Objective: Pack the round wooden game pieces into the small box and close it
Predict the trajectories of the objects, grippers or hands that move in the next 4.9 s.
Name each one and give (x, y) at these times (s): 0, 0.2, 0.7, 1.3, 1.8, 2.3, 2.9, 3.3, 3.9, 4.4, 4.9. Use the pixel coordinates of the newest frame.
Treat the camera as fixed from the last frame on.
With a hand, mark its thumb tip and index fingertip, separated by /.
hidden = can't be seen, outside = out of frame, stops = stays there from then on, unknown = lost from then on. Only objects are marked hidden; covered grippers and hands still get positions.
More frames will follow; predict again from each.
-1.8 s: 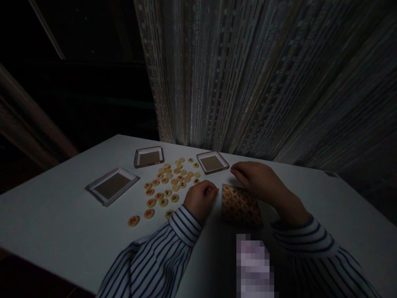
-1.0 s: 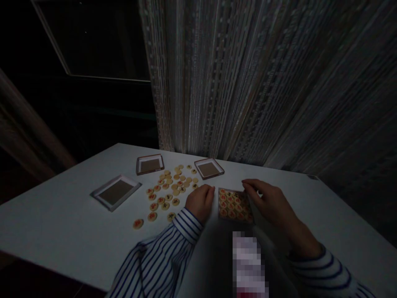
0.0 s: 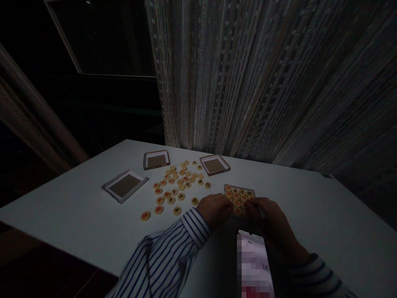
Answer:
left hand: (229, 208)/(231, 209) (230, 209)/(232, 209) (229, 206)/(233, 205) (228, 209)/(233, 208) (216, 219)/(219, 219) (187, 200)/(189, 201) (155, 170)/(158, 171) (153, 166)/(157, 167) (158, 172)/(163, 172) stops
right hand: (249, 204)/(245, 205) (248, 204)/(245, 207) (245, 206)/(243, 207) (245, 206)/(243, 205) (243, 206)/(242, 206) (231, 196)/(229, 195) (211, 184)/(211, 186) (198, 178)/(197, 179) (172, 174)/(173, 176) (164, 176)/(167, 175) (164, 177)/(167, 176)

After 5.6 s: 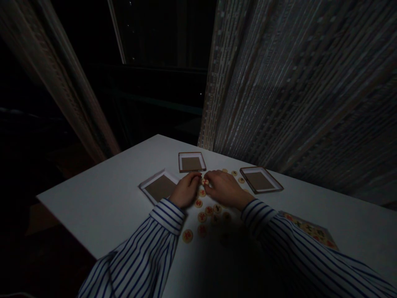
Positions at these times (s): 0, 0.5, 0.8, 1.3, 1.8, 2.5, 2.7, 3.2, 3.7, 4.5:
round wooden game piece with red character: (205, 182) (204, 179) (204, 178) (202, 179) (203, 182) (214, 191) (222, 195) (246, 210) (272, 220) (311, 228)
left hand: (198, 177)/(202, 175) (203, 177)/(205, 174) (204, 177)/(205, 174) (208, 181)/(205, 176) (209, 180)/(204, 178) (217, 189)/(217, 183) (224, 196)/(223, 186) (253, 213)/(250, 200) (281, 227)/(272, 210) (320, 232)/(302, 218)
right hand: (206, 184)/(206, 181) (204, 183)/(203, 177) (205, 183)/(205, 178) (207, 186)/(205, 179) (217, 194)/(213, 185) (228, 200)/(223, 192) (236, 204)/(229, 195) (259, 219)/(249, 206) (286, 234)/(268, 215) (322, 243)/(303, 218)

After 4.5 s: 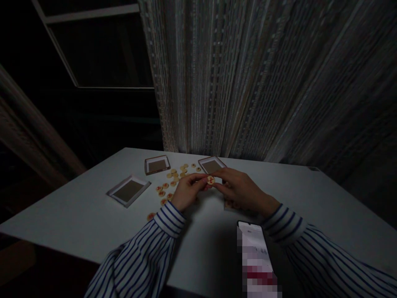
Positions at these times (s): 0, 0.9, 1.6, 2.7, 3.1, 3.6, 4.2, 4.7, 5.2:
round wooden game piece with red character: (211, 180) (225, 175) (231, 177) (233, 176) (237, 178) (236, 182) (234, 184) stops
left hand: (211, 179)/(210, 177) (223, 175)/(223, 173) (229, 177)/(229, 174) (226, 187)/(226, 182) (245, 236)/(238, 188) (232, 194)/(230, 184) (223, 193)/(222, 186) stops
right hand: (215, 185)/(209, 176) (227, 181)/(220, 173) (232, 180)/(227, 175) (233, 178)/(231, 175) (238, 179)/(237, 180) (238, 185)/(235, 183) stops

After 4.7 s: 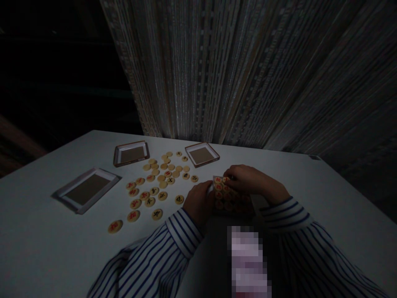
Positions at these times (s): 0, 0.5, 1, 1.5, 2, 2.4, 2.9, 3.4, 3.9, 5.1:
right hand: (227, 182)/(225, 181) (228, 182)/(225, 179) (229, 181)/(229, 182) (230, 181)/(226, 180) (231, 181)/(224, 179) (230, 182)/(223, 179) (230, 182)/(223, 179) (231, 182)/(223, 180) (231, 182)/(222, 179) (239, 170)/(234, 167)

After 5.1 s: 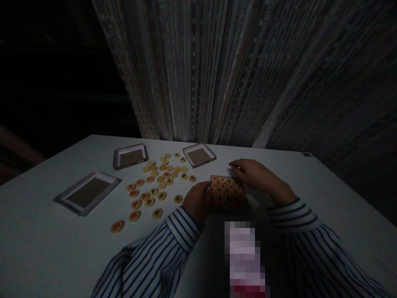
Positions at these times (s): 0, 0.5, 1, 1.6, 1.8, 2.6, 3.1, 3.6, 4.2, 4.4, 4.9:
left hand: (210, 189)/(212, 184) (208, 194)/(210, 187) (213, 198)/(219, 192) (213, 198)/(219, 194) (212, 198)/(219, 194) (209, 198)/(212, 197) (209, 198)/(211, 202) (210, 199)/(211, 201) (219, 207)/(218, 211) (218, 223)/(218, 223) (128, 215)/(135, 213)
right hand: (233, 168)/(229, 166) (249, 187)/(239, 183) (246, 189)/(235, 185) (245, 190)/(235, 184) (245, 190)/(236, 185) (247, 189)/(242, 191) (247, 191)/(242, 191) (248, 190)/(243, 192) (250, 187)/(247, 186) (252, 183)/(250, 181) (238, 186)/(236, 180)

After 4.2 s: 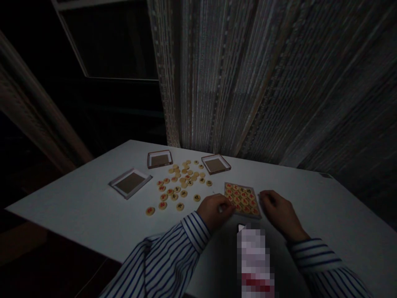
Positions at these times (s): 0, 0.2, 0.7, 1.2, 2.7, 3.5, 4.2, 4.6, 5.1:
left hand: (233, 207)/(232, 211) (232, 218)/(232, 219) (167, 198)/(169, 199) (160, 165)/(162, 166) (162, 164)/(165, 163) (163, 164)/(166, 163) (164, 164)/(167, 163) (163, 164)/(167, 162) (170, 165)/(176, 165)
right hand: (262, 196)/(259, 195) (264, 192)/(262, 191) (251, 191)/(249, 188) (216, 185)/(215, 182) (180, 180)/(183, 179) (178, 179)/(183, 178) (179, 180)/(182, 177) (176, 177)/(178, 174) (173, 175)/(171, 169)

